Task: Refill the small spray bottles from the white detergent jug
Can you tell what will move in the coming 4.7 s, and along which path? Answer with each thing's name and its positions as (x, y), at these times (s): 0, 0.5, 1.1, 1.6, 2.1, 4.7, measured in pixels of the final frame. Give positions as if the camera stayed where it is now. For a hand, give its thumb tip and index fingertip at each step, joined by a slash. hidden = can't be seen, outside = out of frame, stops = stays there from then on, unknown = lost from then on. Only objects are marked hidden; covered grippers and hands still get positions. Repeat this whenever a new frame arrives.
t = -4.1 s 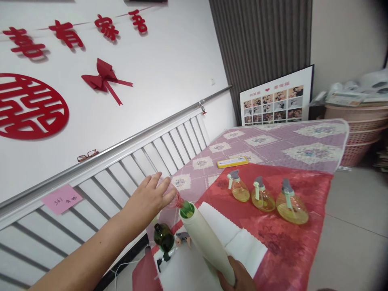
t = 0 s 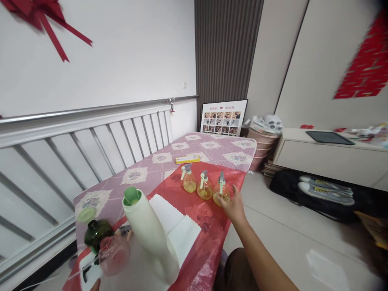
yellow ribbed spray bottle: (222, 194) (222, 200) outside outside outside hidden
grey and green spray head with tube: (222, 179) (230, 184) (141, 244) (90, 263) (49, 279) (198, 182)
right hand: (218, 195)/(231, 185) (215, 199)/(223, 187) outside/(125, 268) (86, 279)/(107, 259) (59, 289)/(75, 258) (191, 182)/(193, 181)

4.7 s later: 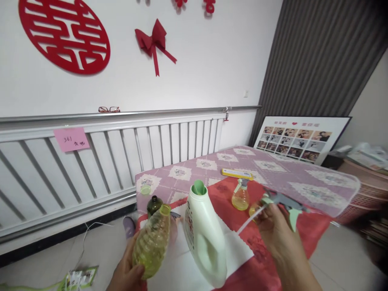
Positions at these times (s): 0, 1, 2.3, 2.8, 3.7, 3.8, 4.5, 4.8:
yellow ribbed spray bottle: hidden (173, 195) (172, 187) (174, 186) (173, 183) stops
grey and green spray head with tube: (284, 205) (240, 226) (235, 224) stops
right hand: (269, 201)/(266, 201) (236, 230)/(231, 227) (232, 227)/(225, 226) stops

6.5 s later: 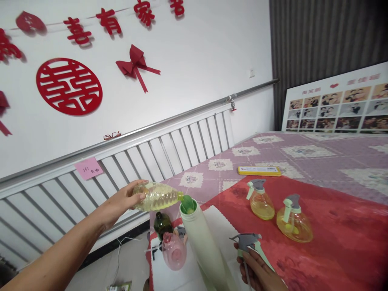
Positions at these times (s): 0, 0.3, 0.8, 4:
yellow ribbed spray bottle: (157, 197) (157, 196) (158, 196) outside
grey and green spray head with tube: (247, 242) (247, 242) (247, 242) (252, 256)
left hand: (146, 191)/(148, 182) (147, 190)/(149, 181) (147, 189)/(149, 180) outside
right hand: (240, 250)/(237, 247) (239, 251)/(237, 247) (239, 249)/(237, 246) (221, 241)/(229, 235)

